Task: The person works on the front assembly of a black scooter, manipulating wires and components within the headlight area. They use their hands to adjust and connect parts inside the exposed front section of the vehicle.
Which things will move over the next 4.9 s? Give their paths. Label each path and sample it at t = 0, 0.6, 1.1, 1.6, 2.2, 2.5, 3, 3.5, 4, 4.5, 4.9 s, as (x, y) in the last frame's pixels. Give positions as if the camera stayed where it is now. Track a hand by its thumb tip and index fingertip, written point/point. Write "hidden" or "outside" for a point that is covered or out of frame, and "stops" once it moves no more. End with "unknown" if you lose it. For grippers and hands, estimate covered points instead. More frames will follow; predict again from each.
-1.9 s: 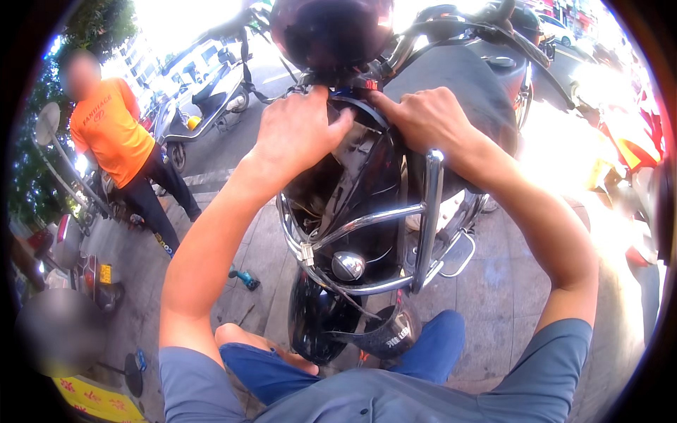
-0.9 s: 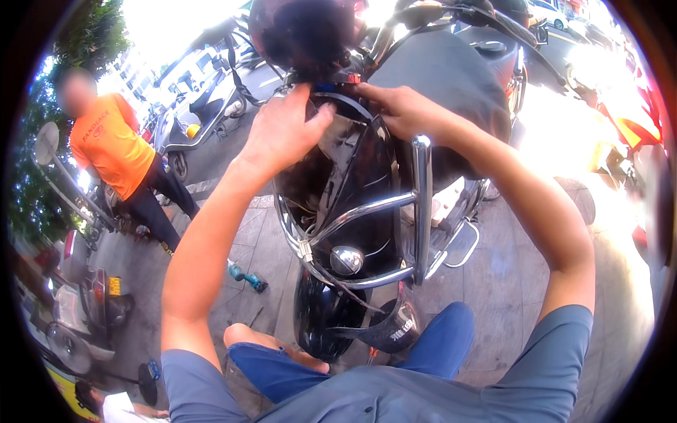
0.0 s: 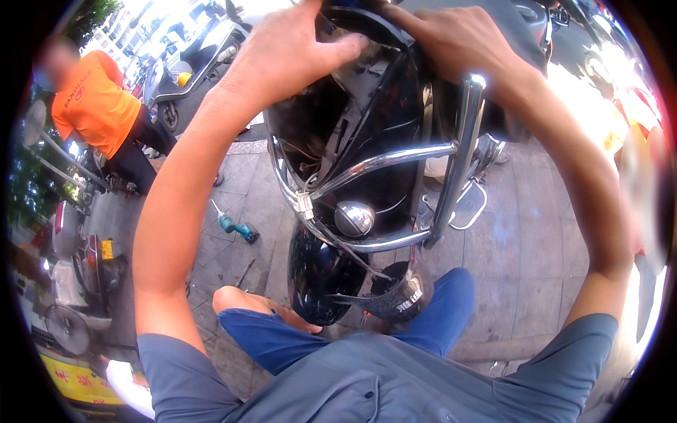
black cable with blue connector: (245, 20) (236, 24) (237, 26) (239, 16) (247, 18) (251, 18) (252, 17) (253, 17) (254, 17) (258, 14) hidden
left hand: (363, 42)/(325, 15) (357, 43)/(320, 17) (361, 53)/(323, 27) (366, 57)/(324, 29) (361, 56)/(326, 19) (362, 56)/(345, 14) (352, 58)/(340, 10) (354, 60)/(340, 13) (359, 61)/(351, 14) (355, 59)/(352, 8) (350, 59)/(346, 20)
right hand: (420, 51)/outside (420, 31)/(394, 11) (417, 47)/(404, 29) (434, 58)/(388, 15) (419, 57)/(370, 11) (427, 55)/(374, 10) (418, 48)/(377, 14) (420, 52)/(369, 7) (417, 50)/(371, 4) (414, 59)/(383, 13) (392, 56)/(372, 4)

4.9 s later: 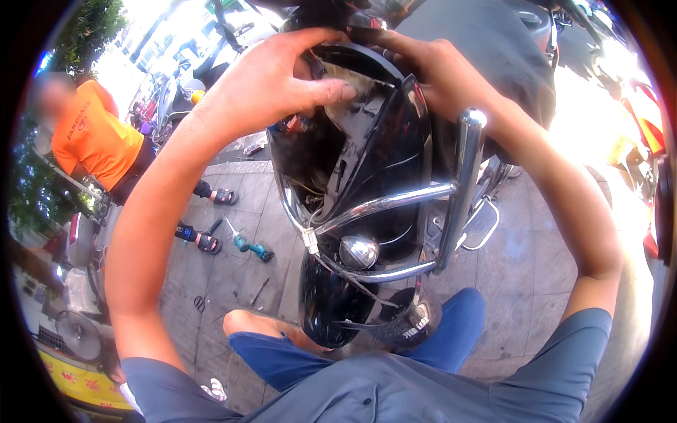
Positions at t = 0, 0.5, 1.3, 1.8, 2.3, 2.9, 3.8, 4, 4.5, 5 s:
black cable with blue connector: hidden hidden (243, 56) (226, 71) (235, 67) (239, 52) (250, 43) (242, 47) (238, 46) (239, 53)
left hand: (341, 93)/(336, 49) (346, 93)/(335, 37) (271, 92)/(313, 89) (261, 84)/(313, 53) (285, 80)/(328, 51) (329, 117)/(317, 40) (328, 109)/(308, 45) (329, 111)/(309, 44) (355, 93)/(334, 40) (347, 97)/(337, 44)
right hand: (387, 82)/(361, 28) (392, 76)/(362, 37) (396, 89)/(367, 36) (391, 88)/(370, 38) (392, 87)/(370, 36) (387, 89)/(361, 38) (386, 92)/(359, 45) (383, 91)/(356, 45) (379, 85)/(357, 46) (397, 80)/(368, 36)

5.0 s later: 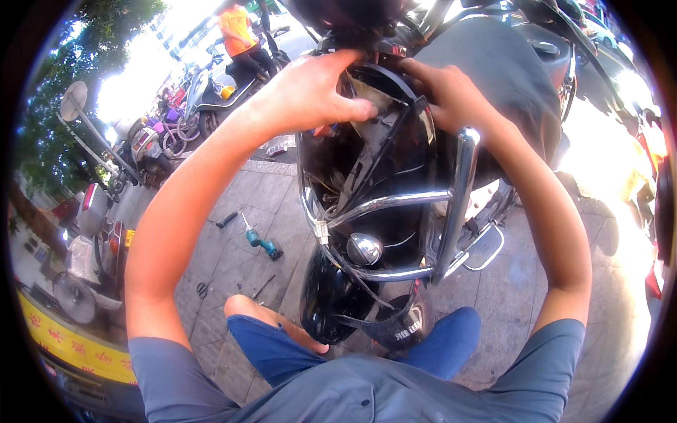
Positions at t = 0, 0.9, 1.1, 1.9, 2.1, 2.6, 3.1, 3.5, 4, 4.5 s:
black cable with blue connector: (281, 61) (277, 55) (275, 52) (269, 74) (285, 71) stops
left hand: (368, 111)/(365, 64) (358, 109)/(361, 68) (358, 111)/(361, 72) (346, 112)/(347, 91) (360, 111)/(363, 94) (375, 102)/(357, 87) (367, 101)/(357, 90) (361, 113)/(374, 107) (332, 91)/(366, 87) (349, 105)/(370, 91)
right hand: (414, 100)/(393, 60) (413, 101)/(386, 64) (412, 107)/(383, 61) (403, 115)/(377, 65) (414, 112)/(390, 67) (406, 115)/(384, 69) (407, 112)/(382, 68) (403, 112)/(374, 78) (402, 110)/(372, 71) (405, 110)/(372, 72)

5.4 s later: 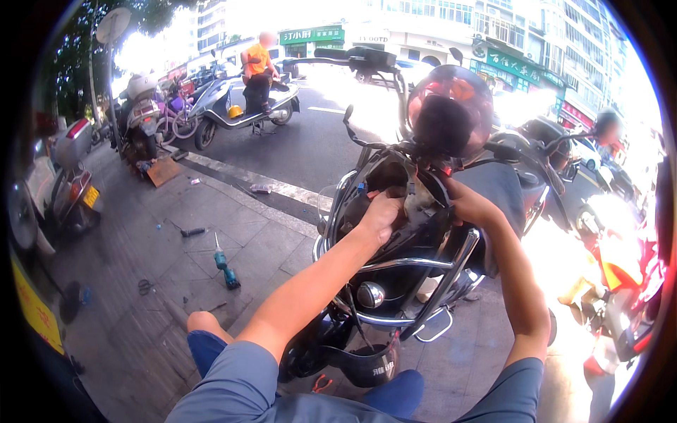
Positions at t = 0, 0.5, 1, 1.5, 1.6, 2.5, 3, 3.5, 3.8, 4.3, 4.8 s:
black cable with blue connector: (360, 142) (353, 142) (360, 145) (348, 138) (351, 140) (355, 123) (353, 122) (354, 122) (349, 130) (351, 164) (350, 156)
left hand: (415, 197)/(417, 188) (423, 201)/(421, 194) (423, 200)/(423, 193) (394, 143)/(399, 143) (397, 143)/(402, 143) (384, 128)/(386, 129) (389, 131)/(392, 129) (393, 125)/(393, 129) (382, 188)/(377, 177) (413, 202)/(420, 207) (419, 223)/(422, 200)
right hand: (435, 208)/(424, 176) (432, 206)/(414, 160) (425, 163)/(416, 157) (426, 165)/(417, 159) (428, 167)/(420, 161) (457, 190)/(452, 179) (441, 189)/(440, 173) (441, 189)/(436, 168) (453, 197)/(451, 178) (462, 191)/(460, 170) (463, 191)/(465, 172)

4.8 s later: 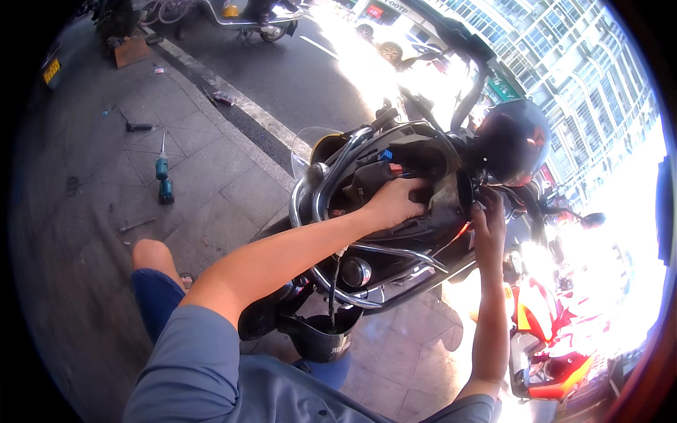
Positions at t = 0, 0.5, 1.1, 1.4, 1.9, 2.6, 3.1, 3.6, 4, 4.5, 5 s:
black cable with blue connector: (387, 114) (408, 93) (411, 95) (417, 99) (418, 99) (419, 99) (429, 106) (414, 94) (412, 94) (407, 85) (422, 89)
left hand: (424, 214)/(430, 191) (432, 201)/(437, 194) (423, 192)/(430, 186) (408, 192)/(422, 181) (400, 182)/(411, 171) (410, 179)/(413, 171) (417, 194)/(426, 186) (416, 199)/(419, 192) (423, 196)/(426, 194) (419, 127)/(419, 130) (440, 128)/(442, 125)
right hand: (479, 207)/(485, 190) (474, 207)/(477, 195) (480, 203)/(477, 189) (471, 205)/(470, 196) (469, 205)/(468, 190) (464, 204)/(463, 195) (479, 203)/(479, 194) (487, 204)/(489, 194) (430, 218)/(437, 200) (428, 207)/(432, 200) (411, 195)/(415, 189)

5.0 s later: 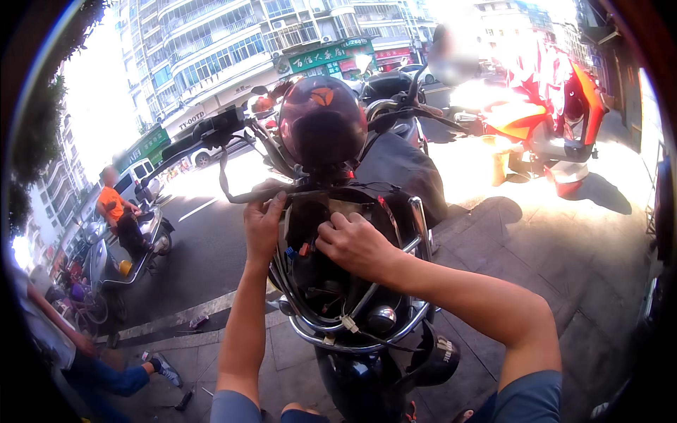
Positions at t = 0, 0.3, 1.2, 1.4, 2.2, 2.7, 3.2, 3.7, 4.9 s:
black cable with blue connector: (243, 198) (237, 205) (240, 205) (231, 210) (222, 211) (221, 209) (222, 223) (229, 214) (227, 200)
left hand: (285, 192)/(285, 187) (276, 198)/(274, 193) (287, 198)/(289, 195) (280, 217)/(284, 220) (283, 195)/(289, 194) (289, 196)/(293, 196) (268, 244)/(275, 219) (296, 231)/(306, 202) (276, 209)/(285, 209)
right hand: (333, 247)/(330, 240) (318, 253)/(327, 246) (328, 251)/(325, 245) (325, 251)/(320, 241) (332, 238)/(337, 239) (337, 232)/(341, 236) (340, 236)/(339, 240) (339, 238)/(336, 243) (338, 245)/(333, 251)

